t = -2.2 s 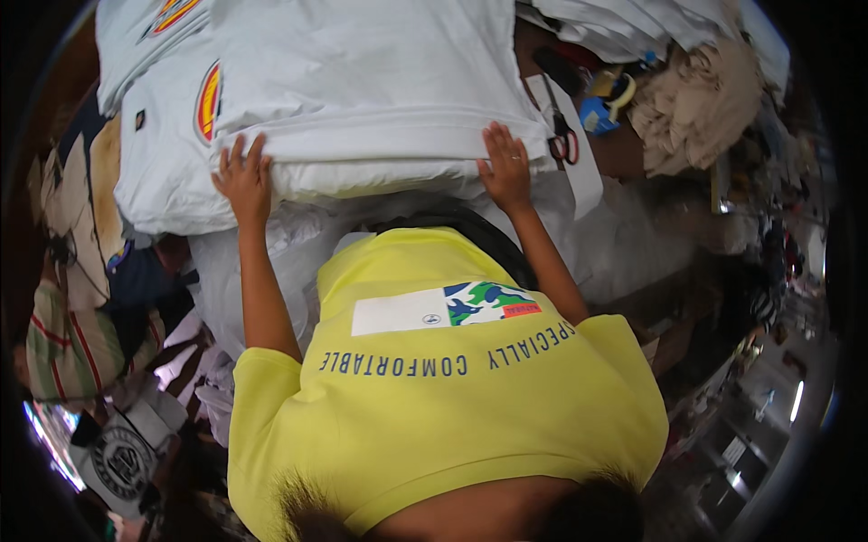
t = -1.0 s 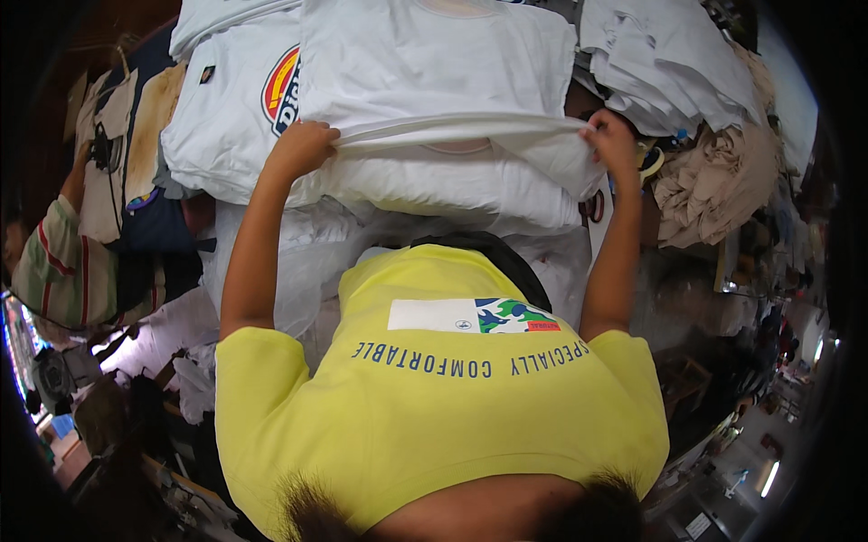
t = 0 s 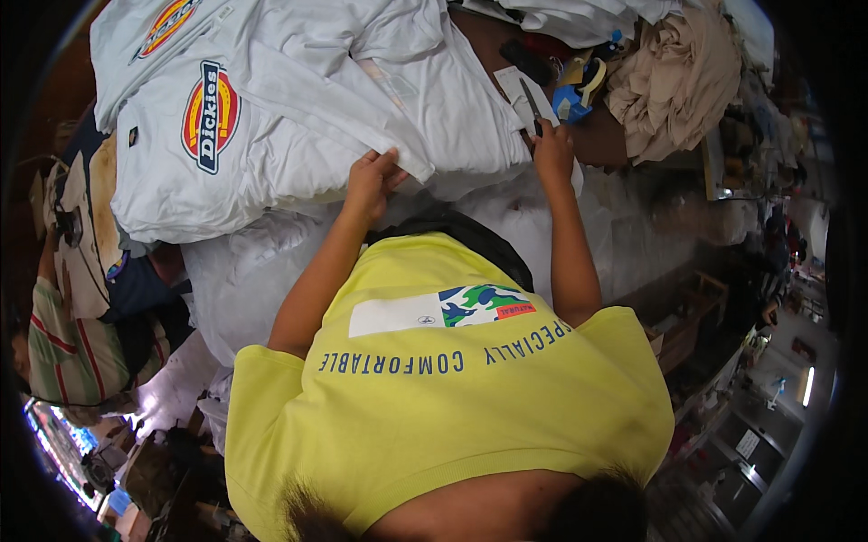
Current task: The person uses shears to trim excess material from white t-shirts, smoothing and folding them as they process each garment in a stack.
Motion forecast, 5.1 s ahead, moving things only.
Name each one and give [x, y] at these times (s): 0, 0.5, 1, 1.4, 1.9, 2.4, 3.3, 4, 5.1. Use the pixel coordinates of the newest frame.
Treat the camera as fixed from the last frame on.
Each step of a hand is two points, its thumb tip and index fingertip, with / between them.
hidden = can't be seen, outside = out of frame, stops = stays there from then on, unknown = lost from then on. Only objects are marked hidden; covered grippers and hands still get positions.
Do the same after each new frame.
black and red handled shears: [536, 114] [544, 124] [431, 158] [431, 161] [422, 154] [418, 150] [411, 144] [408, 143] [392, 129]
left hand: [393, 147]/[397, 148] [388, 149]/[385, 143] [391, 152]/[387, 139] [391, 153]/[388, 139] [384, 150]/[380, 135] [382, 147]/[375, 133] [371, 139]/[364, 121] [360, 131]/[352, 113] [344, 119]/[338, 103]
right hand: [537, 139]/[542, 121] [533, 150]/[549, 133] [438, 196]/[450, 156] [440, 192]/[448, 159] [428, 188]/[440, 150] [423, 186]/[437, 147] [413, 180]/[429, 148] [411, 176]/[425, 145] [393, 162]/[411, 131]

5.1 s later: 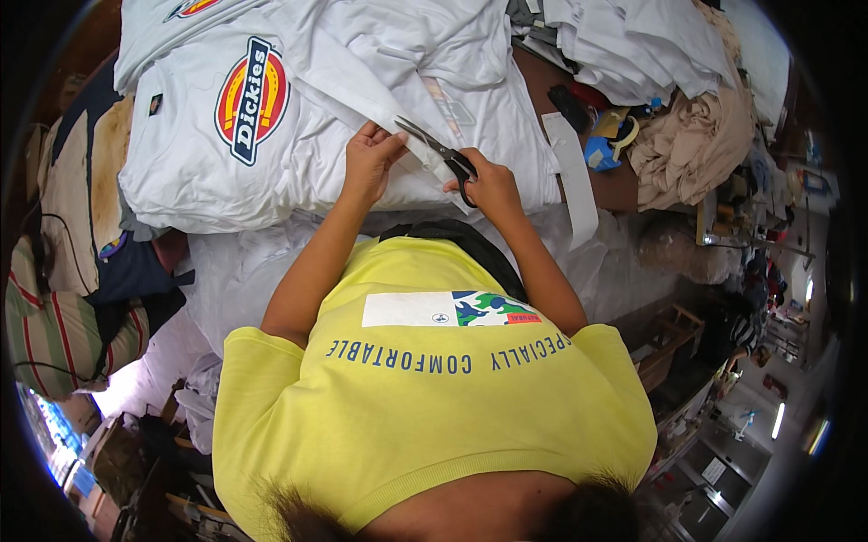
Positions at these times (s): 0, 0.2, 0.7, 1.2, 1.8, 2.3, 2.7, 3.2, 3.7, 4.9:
black and red handled shears: [445, 153] [443, 150] [439, 145] [433, 142] [424, 132] [417, 128] [404, 117] [533, 125] [560, 148] [583, 151]
white t-shirt: [384, 62] [383, 59] [382, 56] [379, 53] [376, 52] [373, 53] [373, 53] [382, 69] [440, 100] [453, 88]
left hand: [403, 135]/[397, 117] [394, 130]/[387, 112] [387, 122]/[378, 105] [380, 117]/[372, 99] [370, 109]/[362, 90] [366, 107]/[357, 88] [362, 108]/[353, 87] [338, 97]/[336, 90] [505, 285]/[517, 283] unknown
right hand: [443, 187]/[463, 158] [440, 185]/[461, 153] [436, 182]/[457, 154] [431, 172]/[449, 148] [419, 165]/[439, 138] [407, 160]/[430, 131] [394, 153]/[420, 117] [518, 136]/[536, 117] [563, 163]/[567, 154] [682, 77]/[670, 68]

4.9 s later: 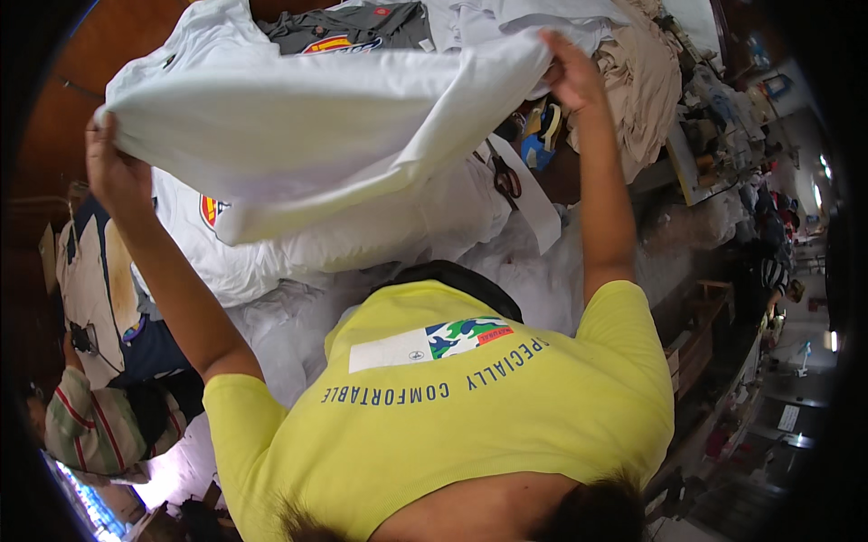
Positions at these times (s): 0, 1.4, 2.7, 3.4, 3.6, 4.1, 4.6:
white t-shirt: [332, 135] [381, 276] [673, 168] hidden hidden hidden hidden
white t-shirt: [387, 230] [387, 230] [387, 230] [354, 170] [357, 172] [366, 239] [337, 153]
left hand: [103, 123]/[110, 110] [378, 93]/[371, 61] [575, 251]/[611, 240] [274, 248]/[263, 242] [276, 244]/[270, 244] [202, 287]/[196, 264] [157, 80]/[151, 75]
right hand: [550, 36]/[539, 36] [343, 83]/[362, 65] [608, 60]/[630, 47] [454, 172]/[464, 167] [469, 173]/[478, 171] [562, 157]/[565, 136] [496, 4]/outside

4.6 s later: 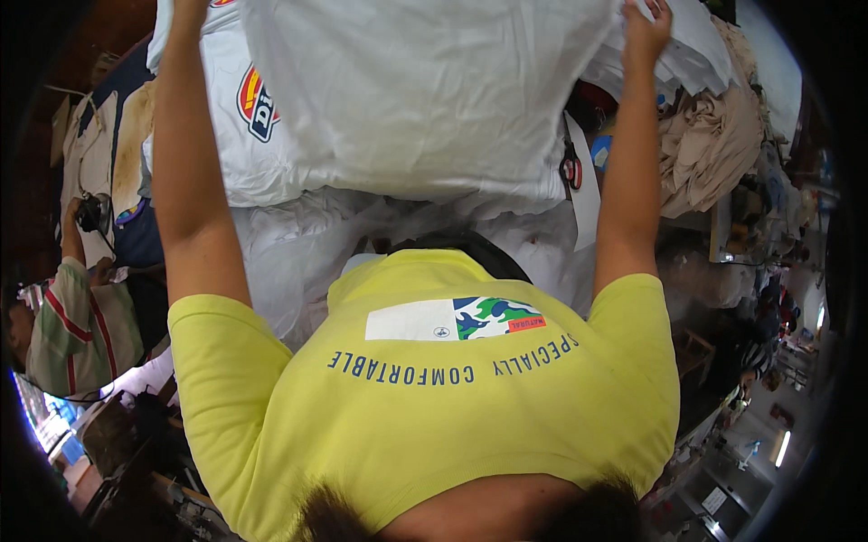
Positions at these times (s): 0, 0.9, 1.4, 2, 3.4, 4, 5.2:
black and red handled shears: [570, 154] [570, 154] [565, 149] [558, 164] [492, 187] [487, 183] [464, 169]
white t-shirt: [414, 81] [380, 95] [370, 96] [369, 100] [385, 96] [385, 91] [378, 86]
left hand: outside [206, 123]/[194, 128] [388, 178]/[394, 181] [411, 176]/[406, 180] [445, 182]/[436, 170] [429, 171]/[421, 164] [411, 162]/[401, 153]
right hand: [625, 4]/outside [479, 192]/[476, 182] [564, 166]/[572, 154] [554, 180]/[558, 155] [500, 217]/[497, 177] [501, 206]/[492, 177] [475, 205]/[477, 169]

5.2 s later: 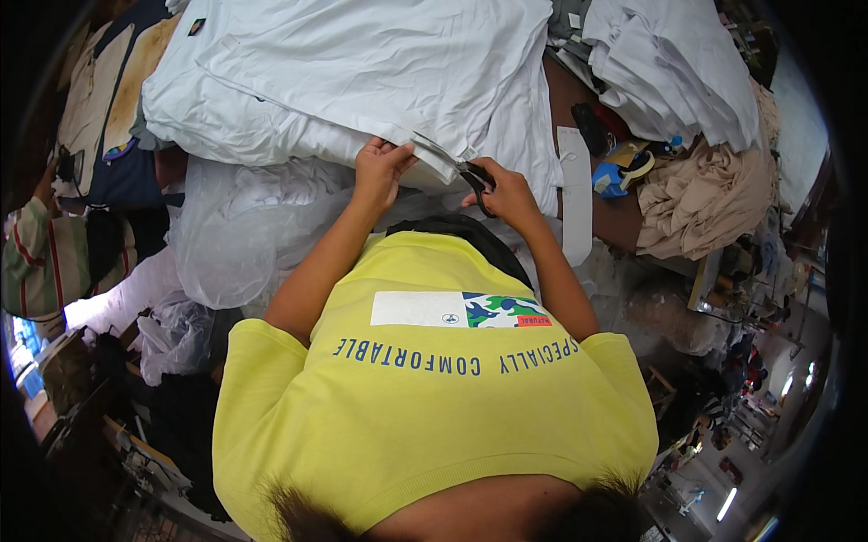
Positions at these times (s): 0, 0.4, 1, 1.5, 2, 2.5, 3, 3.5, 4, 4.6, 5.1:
black and red handled shears: [461, 165] [456, 161] [448, 155] [436, 146] [426, 140] [413, 130] [399, 123] [408, 132] [397, 124] [385, 117] [379, 114]
white t-shirt: [393, 61] [392, 59] [389, 55] [386, 51] [381, 49] [382, 45] [377, 43] stops
left hand: [409, 145]/[401, 135] [404, 141]/[396, 130] [392, 133]/[386, 123] [386, 130]/[379, 119] [378, 126]/[371, 113] [372, 121]/[364, 108] [359, 119]/[353, 103] [348, 111]/[343, 100] stops
right hand: [465, 204]/[475, 167] [465, 193]/[469, 164] [453, 190]/[461, 156] [438, 185]/[450, 148] [429, 179]/[440, 141] [420, 168]/[430, 129] [406, 162]/[417, 121] [412, 166]/[422, 129] [406, 158]/[411, 123] [403, 144]/[400, 116] [395, 142]/[395, 116]

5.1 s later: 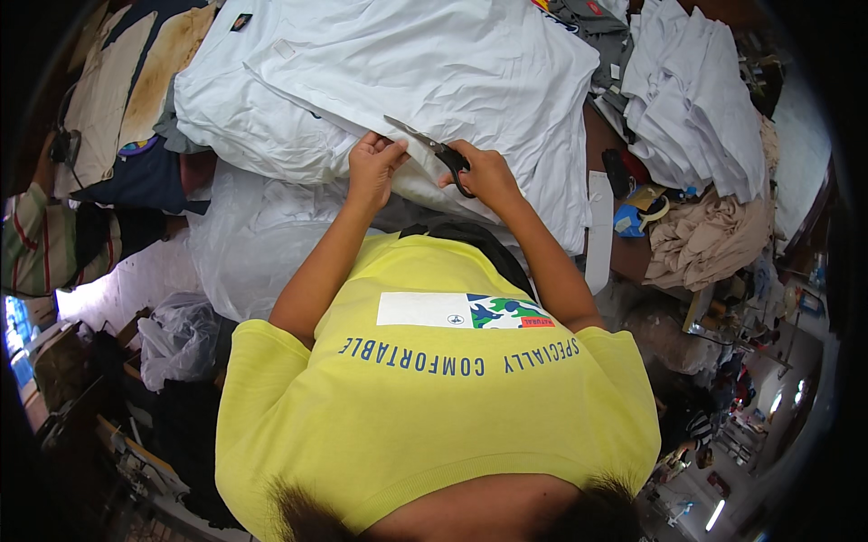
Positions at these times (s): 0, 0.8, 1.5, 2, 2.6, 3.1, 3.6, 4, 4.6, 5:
black and red handled shears: [437, 148] [523, 212] [416, 148] [411, 145] [408, 142] [409, 141] [412, 143] [403, 137] stops
white t-shirt: [434, 70] [453, 100] [454, 93] [451, 87] [446, 84] stops
left hand: [402, 141]/[396, 128] [370, 141]/[368, 134] [377, 143]/[370, 131] [368, 137]/[359, 124] [370, 136]/[358, 119] [370, 137]/[357, 115] [369, 134]/[354, 113] [369, 134]/[352, 115] [357, 130]/[343, 111] [356, 128]/[342, 110]
right hand: [451, 178]/[451, 151] [537, 230]/[534, 210] [424, 180]/[433, 146] [422, 176]/[430, 145] [415, 176]/[425, 143] [414, 178]/[424, 139] [417, 177]/[427, 145] [409, 172]/[420, 138] stops

